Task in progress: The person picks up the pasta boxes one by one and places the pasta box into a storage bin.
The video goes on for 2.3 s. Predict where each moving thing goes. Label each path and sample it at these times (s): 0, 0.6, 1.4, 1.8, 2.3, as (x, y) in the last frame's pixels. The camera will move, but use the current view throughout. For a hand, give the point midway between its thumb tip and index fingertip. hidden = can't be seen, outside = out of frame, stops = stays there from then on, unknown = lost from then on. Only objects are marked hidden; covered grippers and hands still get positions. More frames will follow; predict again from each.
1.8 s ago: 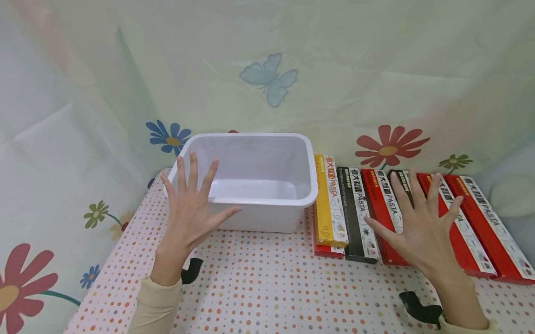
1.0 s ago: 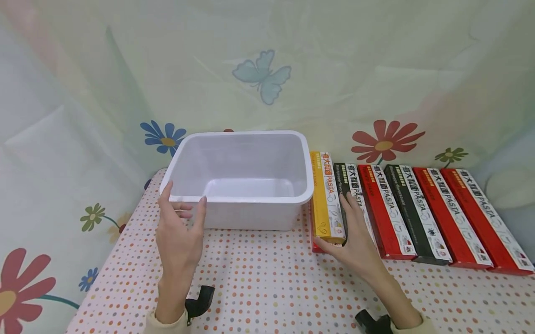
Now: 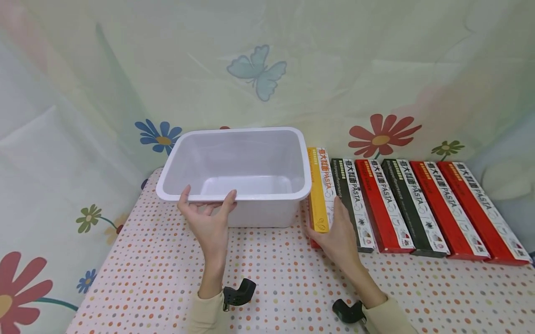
yellow pasta box: (322, 190) (322, 190) (359, 187) (325, 151) (261, 153)
right hand: (334, 212) (335, 213) (385, 217) (363, 182) (303, 160)

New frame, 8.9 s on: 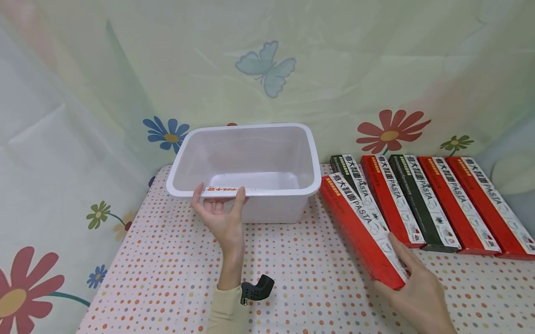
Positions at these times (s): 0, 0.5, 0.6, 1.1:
red pasta box: (363, 227) (391, 181) (379, 167) (292, 149)
right hand: (394, 257) (431, 213) (422, 196) (334, 153)

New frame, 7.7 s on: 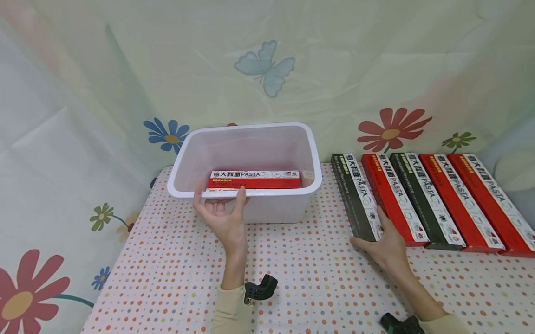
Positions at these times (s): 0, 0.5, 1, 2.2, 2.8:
dark green pasta box: (356, 197) (353, 202) (382, 212) (284, 143) (264, 168)
right hand: (378, 222) (381, 226) (414, 240) (328, 154) (302, 167)

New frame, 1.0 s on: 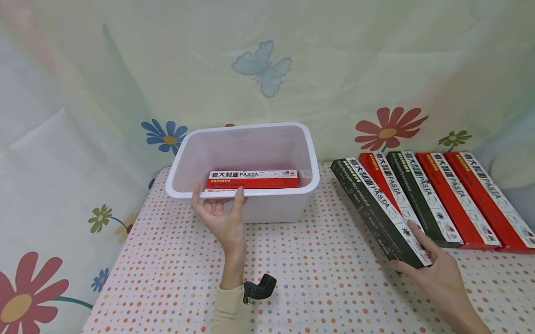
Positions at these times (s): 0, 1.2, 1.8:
dark green pasta box: (380, 211) (281, 143) (262, 168)
right hand: (412, 238) (325, 152) (299, 166)

